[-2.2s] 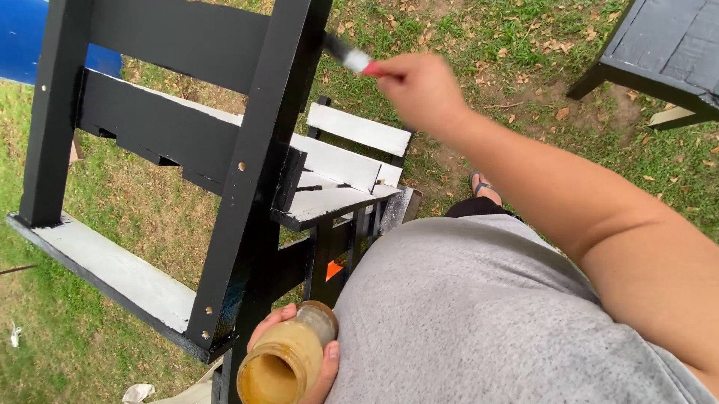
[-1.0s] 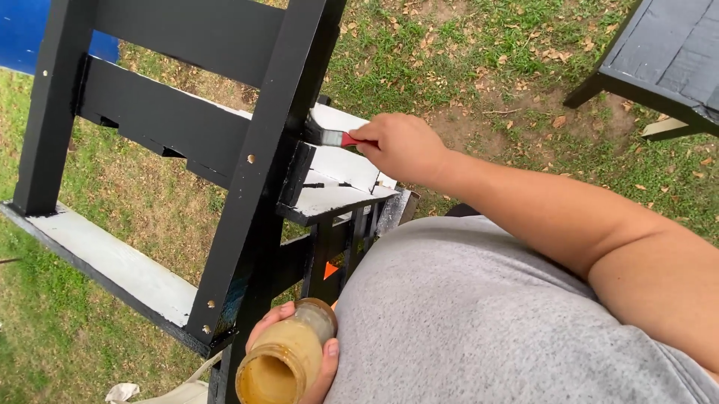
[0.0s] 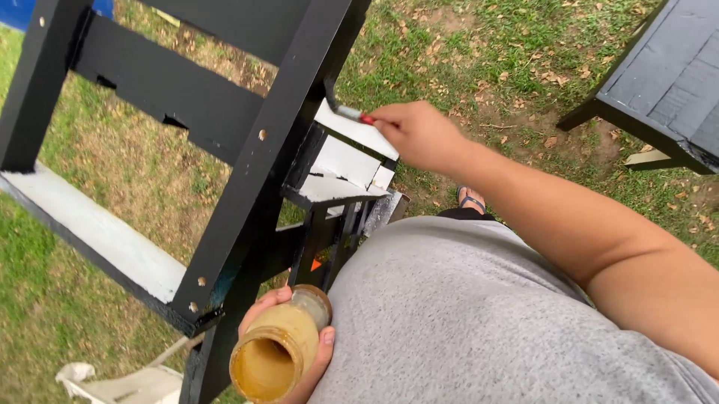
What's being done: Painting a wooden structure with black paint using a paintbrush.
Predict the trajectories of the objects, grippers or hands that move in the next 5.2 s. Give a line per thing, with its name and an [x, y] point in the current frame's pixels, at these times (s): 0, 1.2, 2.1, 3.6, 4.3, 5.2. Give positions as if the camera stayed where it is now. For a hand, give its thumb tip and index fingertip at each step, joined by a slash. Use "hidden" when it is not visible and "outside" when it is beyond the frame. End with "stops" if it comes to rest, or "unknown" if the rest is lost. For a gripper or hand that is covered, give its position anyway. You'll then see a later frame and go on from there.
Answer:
red-handled paintbrush: [362, 118] [392, 192] [375, 170] [330, 179] [321, 190] [386, 158]
yellow-stained glass jar: [281, 342] [280, 367] [274, 369] [281, 369] [281, 375] [277, 370]
left hand: [330, 331]/[271, 296] [319, 352]/[272, 321] [313, 352]/[268, 323] [323, 356]/[278, 323] [321, 362]/[275, 331] [314, 360]/[268, 330]
right hand: [377, 126]/[366, 138] [406, 201]/[409, 205] [390, 172]/[404, 185] [351, 180]/[349, 204] [337, 187]/[340, 211] [401, 174]/[400, 173]

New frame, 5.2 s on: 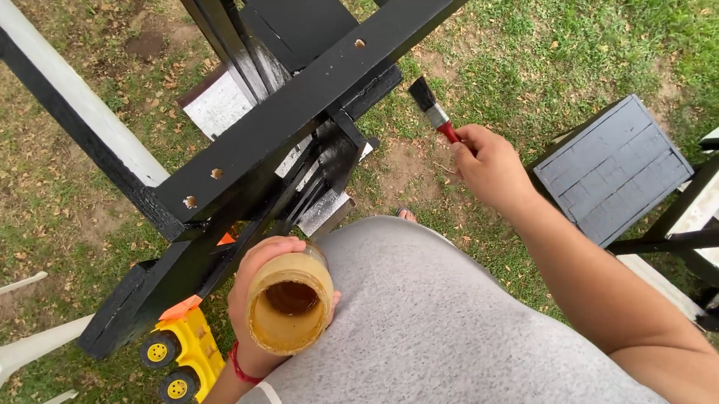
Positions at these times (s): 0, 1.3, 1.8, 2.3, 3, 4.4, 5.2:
red-handled paintbrush: [445, 127] [400, 125] [375, 118] [389, 123] [381, 112] [400, 98] [404, 83]
yellow-stained glass jar: [292, 297] [296, 298] [297, 300] [297, 298] [306, 298] [295, 296] [303, 283]
left hand: [339, 295]/[295, 249] [345, 293]/[303, 245] [344, 296]/[303, 250] [344, 299]/[303, 249] [352, 292]/[314, 246] [343, 292]/[305, 245] [354, 282]/[312, 233]
right hand: [455, 145]/[447, 147] [428, 124]/[445, 156] [423, 129]/[419, 141] [439, 117]/[432, 136] [432, 116]/[424, 122] [430, 92]/[413, 93] [425, 90]/[422, 77]

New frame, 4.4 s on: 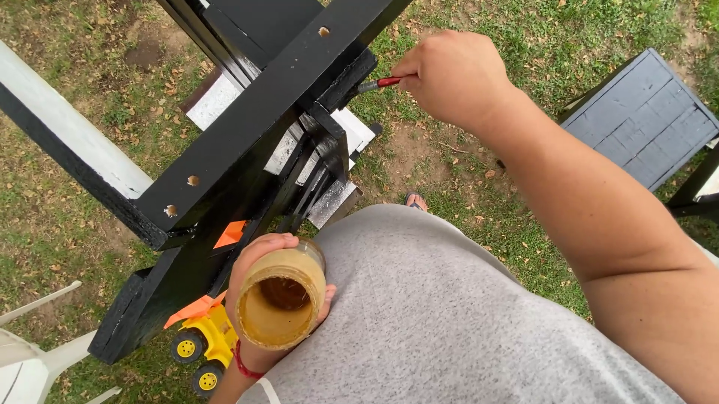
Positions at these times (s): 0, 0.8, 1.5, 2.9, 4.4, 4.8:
red-handled paintbrush: [381, 83] [385, 66] [385, 60] [448, 76] [432, 89] [402, 78]
yellow-stained glass jar: [283, 294] [289, 281] [291, 284] [281, 274] [286, 268] [279, 281]
left hand: [332, 287]/[289, 244] [343, 277]/[296, 231] [345, 273]/[300, 238] [336, 268]/[288, 228] [339, 265]/[293, 220] [335, 275]/[284, 232]
right hand: [410, 73]/[394, 76] [407, 71]/[404, 58] [396, 53]/[397, 43] [456, 96]/[464, 118] [415, 102]/[405, 101] [379, 109]/[375, 98]

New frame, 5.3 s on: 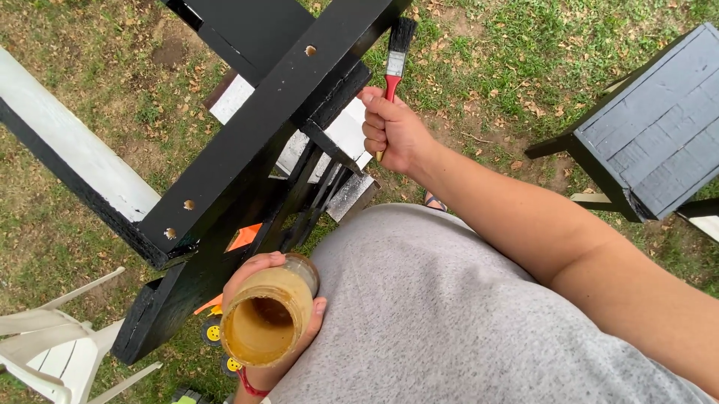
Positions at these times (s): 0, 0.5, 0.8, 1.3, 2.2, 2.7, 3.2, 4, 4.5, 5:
red-handled paintbrush: [393, 79] [405, 75] [468, 75] [539, 72] [509, 77] [387, 138] [400, 101] [399, 144] [389, 103] [395, 90]
yellow-stained glass jar: [267, 311] [267, 311] [261, 304] [269, 282] [273, 290] [273, 298] [273, 305] [262, 312] [267, 316] [270, 324]
left hand: [322, 300]/[274, 261] [321, 300]/[274, 263] [319, 300]/[266, 252] [325, 288]/[283, 236] [329, 290]/[281, 241] [325, 293]/[276, 249] [325, 300]/[280, 258] [313, 305]/[267, 263] [321, 307]/[274, 266] [323, 314]/[277, 273]
right hand: [363, 96]/[369, 97] [376, 90]/[375, 90] [433, 92]/[436, 95] [516, 81]/[498, 84] [506, 87]/[485, 87] [403, 151]/[400, 166] [413, 116]/[399, 124] [423, 154]/[413, 169] [406, 113]/[397, 124] [412, 101]/[402, 107]

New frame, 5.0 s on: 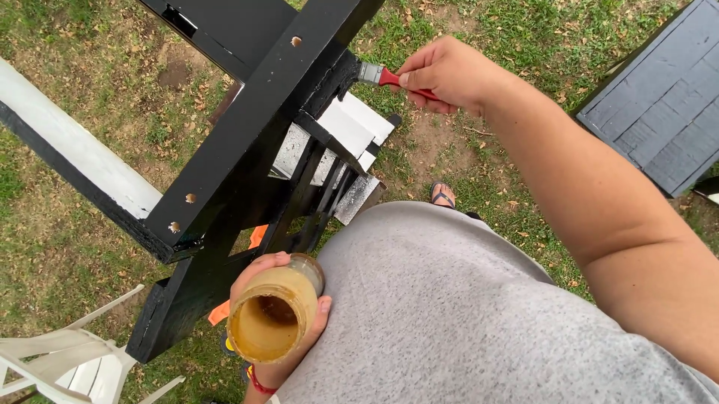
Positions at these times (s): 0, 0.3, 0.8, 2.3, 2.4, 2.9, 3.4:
red-handled paintbrush: [384, 75] [398, 64] [384, 97] [402, 109] [387, 123] [413, 92] [376, 130]
right hand: [401, 84]/[393, 92] [417, 74]/[405, 81] [382, 117]/[379, 115] [400, 115]/[408, 130] [387, 131]/[395, 142] [415, 106]/[412, 127] [385, 139]/[394, 161]

